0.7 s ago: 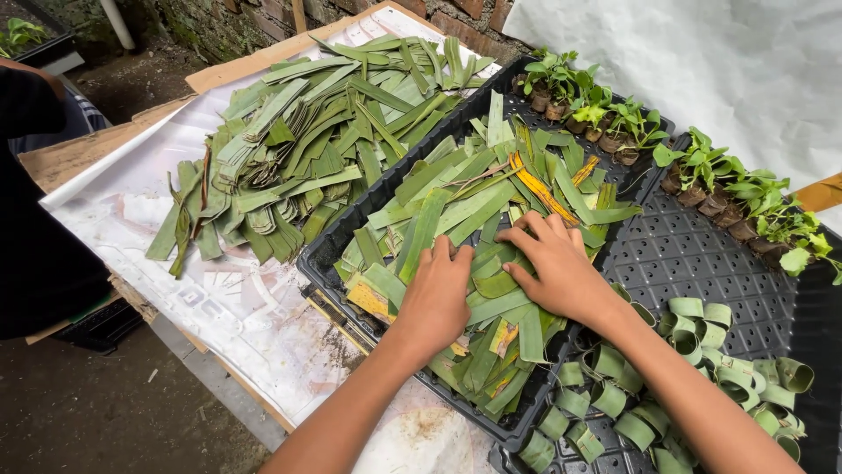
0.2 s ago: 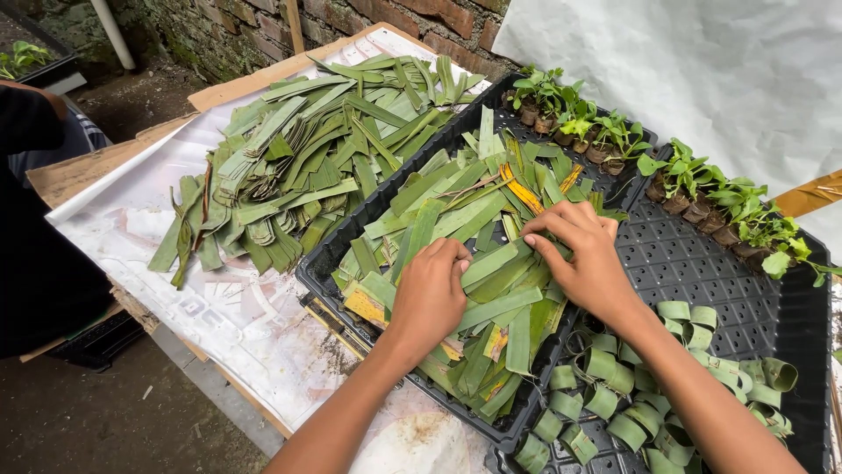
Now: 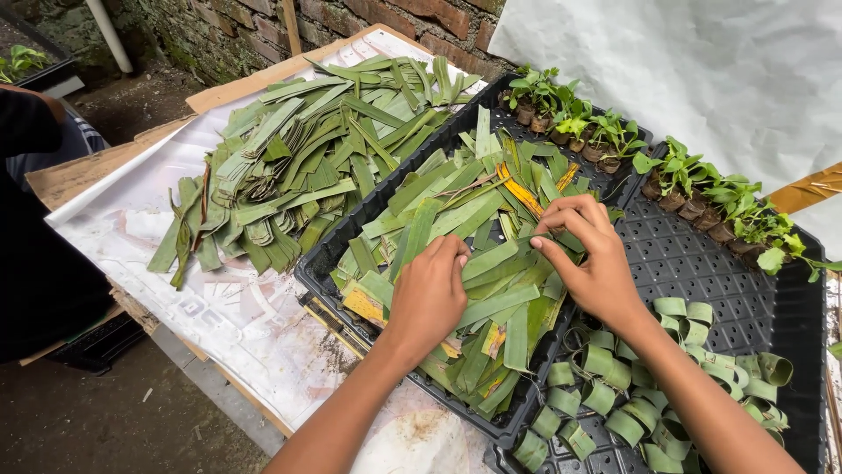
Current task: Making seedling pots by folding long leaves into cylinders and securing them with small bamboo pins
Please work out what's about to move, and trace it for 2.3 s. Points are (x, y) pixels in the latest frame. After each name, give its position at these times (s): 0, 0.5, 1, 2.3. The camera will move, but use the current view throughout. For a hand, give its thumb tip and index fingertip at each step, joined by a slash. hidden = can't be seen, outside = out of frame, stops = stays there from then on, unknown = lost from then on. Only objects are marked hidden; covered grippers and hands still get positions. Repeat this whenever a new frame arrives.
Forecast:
long green leaf strip: (492, 266) (586, 318) (689, 411) (673, 422)
left hand: (459, 260)/(467, 265) (488, 272)/(495, 273) (678, 424)/(674, 437) (668, 396)/(680, 410)
right hand: (537, 232)/(535, 231) (629, 266)/(626, 255) (749, 378)/(755, 377) (707, 424)/(716, 400)

